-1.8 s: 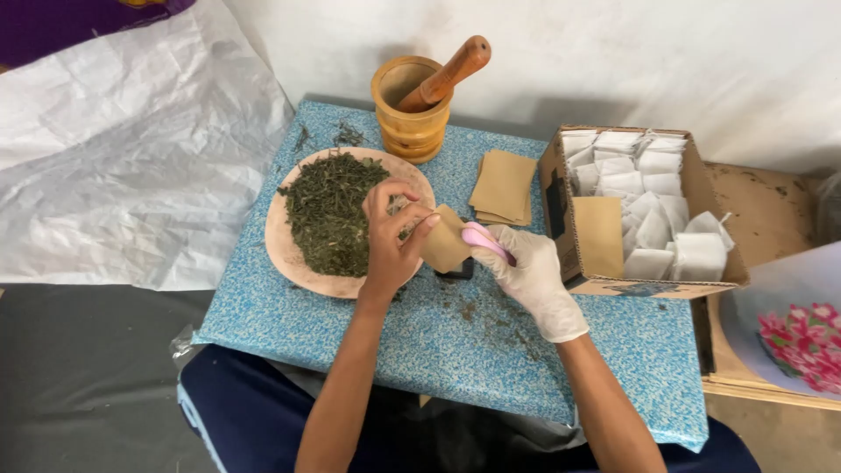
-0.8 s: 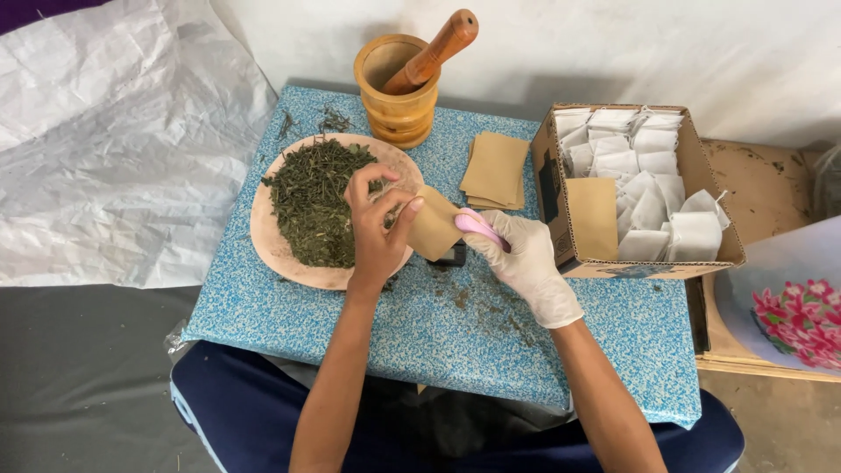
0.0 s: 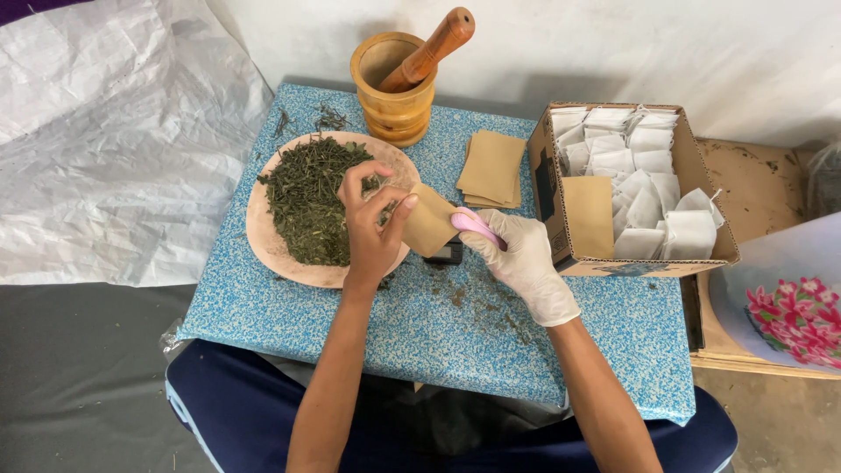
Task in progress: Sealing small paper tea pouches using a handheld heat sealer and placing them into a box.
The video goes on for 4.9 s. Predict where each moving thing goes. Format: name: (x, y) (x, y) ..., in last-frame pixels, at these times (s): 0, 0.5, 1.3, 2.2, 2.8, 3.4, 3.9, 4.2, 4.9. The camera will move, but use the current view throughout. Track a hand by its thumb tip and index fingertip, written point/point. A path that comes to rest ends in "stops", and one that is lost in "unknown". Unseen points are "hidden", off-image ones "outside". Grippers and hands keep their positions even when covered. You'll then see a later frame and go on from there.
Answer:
brown paper tea pouch: (427, 221) (426, 219) (423, 218) (441, 234) (446, 256) (447, 247) (444, 237) (442, 236) (480, 230)
pink handheld heat sealer: (476, 227) (476, 226) (476, 229) (515, 215) (499, 232) (506, 221) (513, 208) (498, 210) (490, 216)
left hand: (414, 194)/(409, 210) (412, 191)/(406, 207) (405, 189)/(400, 207) (426, 200)/(430, 216) (447, 217)/(453, 208) (439, 213)/(451, 214) (432, 203)/(436, 216) (430, 200)/(436, 214) (464, 191)/(469, 200)
right hand: (456, 234)/(466, 223) (459, 234)/(468, 222) (460, 234)/(467, 226) (488, 223)/(487, 211) (454, 239)/(473, 223) (473, 227)/(486, 219) (490, 223)/(498, 206) (474, 222)/(492, 181) (468, 231)/(487, 192)

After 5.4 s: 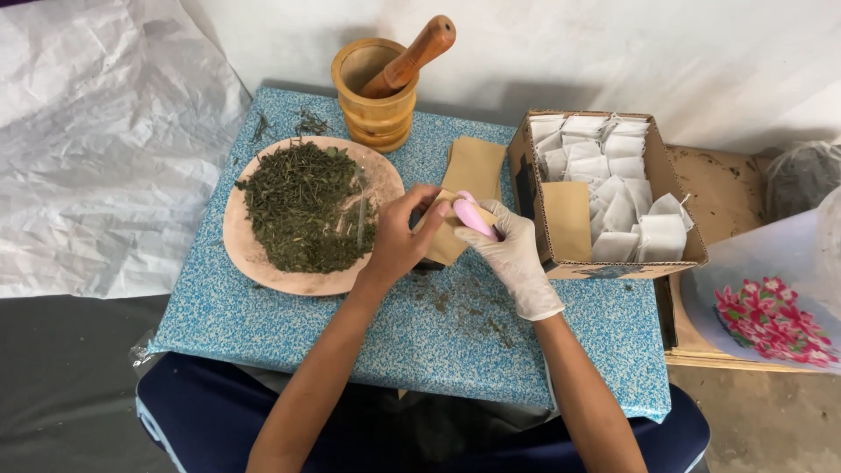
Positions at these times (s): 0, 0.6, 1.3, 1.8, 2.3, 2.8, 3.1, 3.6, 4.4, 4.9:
brown paper tea pouch: (449, 233) (448, 229) (427, 204) (443, 230) stops
pink handheld heat sealer: (474, 217) (465, 221) (492, 198) (467, 214) (467, 218) (466, 220) (467, 222) (465, 224) (464, 226) (472, 221)
left hand: (448, 202)/(451, 195) (452, 206)/(453, 216) (419, 180)/(419, 198) (440, 198)/(437, 222) (446, 205)/(442, 228) (439, 205)/(441, 226) (441, 210)/(449, 220) (459, 222)/(458, 209) (463, 222)/(460, 213) (447, 204)/(449, 213)
right hand: (445, 229)/(461, 208) (441, 241)/(461, 207) (471, 209)/(486, 178) (450, 231)/(464, 216) (447, 227)/(460, 214) (445, 231)/(460, 216) (449, 232)/(460, 218) (451, 235)/(461, 225) (448, 235)/(459, 229) (450, 222)/(463, 222)

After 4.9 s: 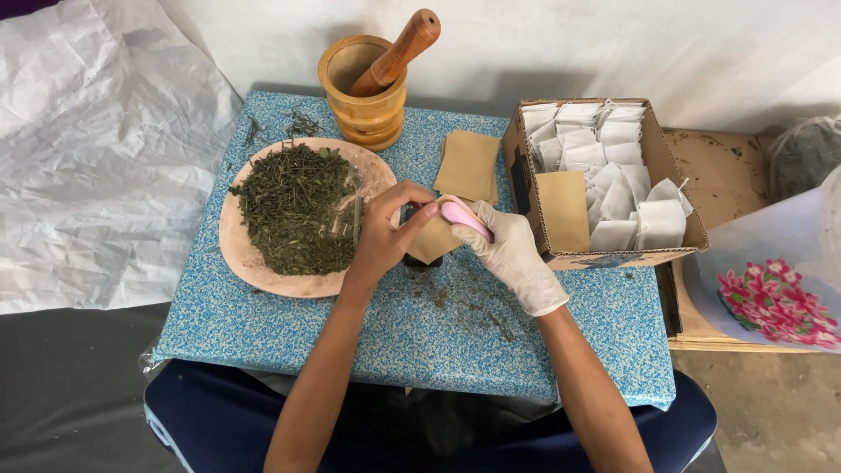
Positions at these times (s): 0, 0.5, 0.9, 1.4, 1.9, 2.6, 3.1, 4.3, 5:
brown paper tea pouch: (434, 233) (434, 232) (432, 229) (427, 224) (423, 222) (422, 218) (421, 217) (416, 215) (413, 213)
left hand: (438, 203)/(440, 212) (436, 198)/(436, 210) (431, 196)/(431, 207) (426, 193)/(424, 204) (418, 189)/(415, 199) (410, 183)/(410, 198) (406, 182)/(408, 197) (398, 177)/(397, 194) (392, 175)/(393, 194)

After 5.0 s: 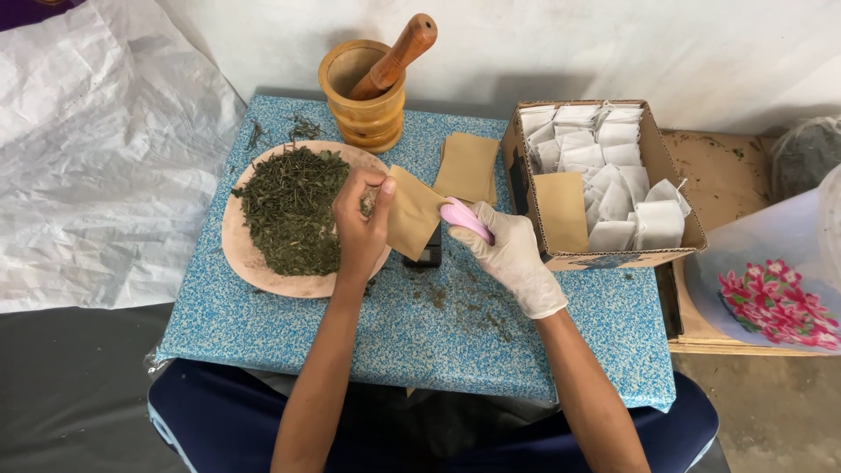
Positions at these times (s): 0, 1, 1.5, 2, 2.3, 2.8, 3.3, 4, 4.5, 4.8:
brown paper tea pouch: (410, 213) (436, 234) (435, 244) (443, 237) (437, 229) (439, 239) (431, 229) (432, 222) (427, 225) (430, 235)
pink handheld heat sealer: (465, 219) (478, 206) (478, 204) (493, 199) (487, 197) (456, 216) stops
left hand: (389, 175)/(391, 194) (434, 207)/(435, 208) (442, 210)/(433, 223) (445, 223)/(441, 233) (439, 214)/(438, 220) (442, 219)/(448, 213) (433, 212)/(435, 217) (432, 210)/(420, 215) (429, 207)/(423, 217) (440, 221)/(432, 225)
right hand: (442, 224)/(460, 222) (456, 226)/(469, 213) (454, 225)/(465, 208) (462, 213)/(475, 198) (460, 212)/(472, 181) (435, 240)/(456, 198) (445, 237)/(459, 200) (445, 238)/(463, 229) (444, 235)/(460, 219) (444, 239)/(462, 218)

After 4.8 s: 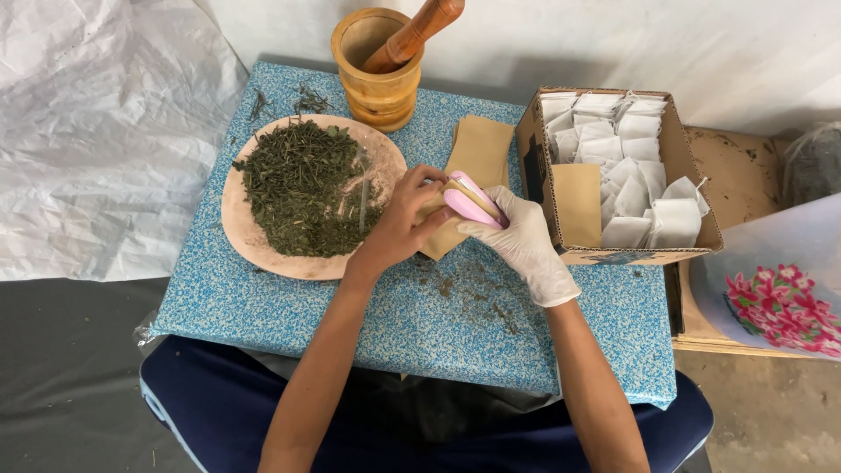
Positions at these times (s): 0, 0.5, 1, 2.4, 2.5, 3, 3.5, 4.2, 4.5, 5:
left hand: (457, 208)/(447, 212) (459, 213)/(460, 210) (459, 213)/(458, 209) (452, 199)/(449, 210) (451, 197)/(447, 209) (452, 194)/(441, 207) (449, 189)/(437, 207) stops

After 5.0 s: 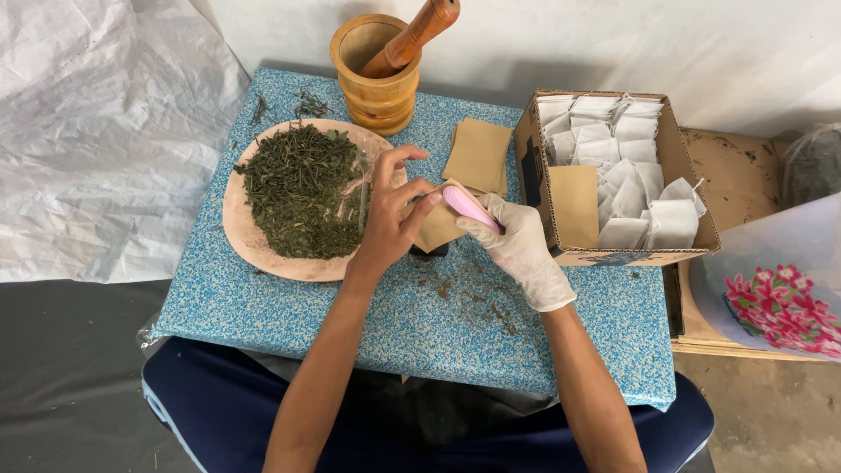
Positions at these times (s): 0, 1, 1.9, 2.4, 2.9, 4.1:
brown paper tea pouch: (438, 218) (434, 216) (429, 214) (427, 213) (422, 210) (405, 194)
pink handheld heat sealer: (470, 206) (471, 208) (468, 209) (469, 208) (468, 209) (484, 191)
left hand: (440, 190)/(431, 206) (437, 187)/(426, 204) (430, 182)/(420, 200) (425, 180)/(416, 197) (418, 176)/(409, 196) (381, 167)/(384, 191)
right hand: (450, 218)/(463, 209) (452, 217)/(465, 211) (447, 218)/(461, 212) (444, 217)/(460, 212) (450, 215)/(465, 213) (482, 198)/(465, 205)

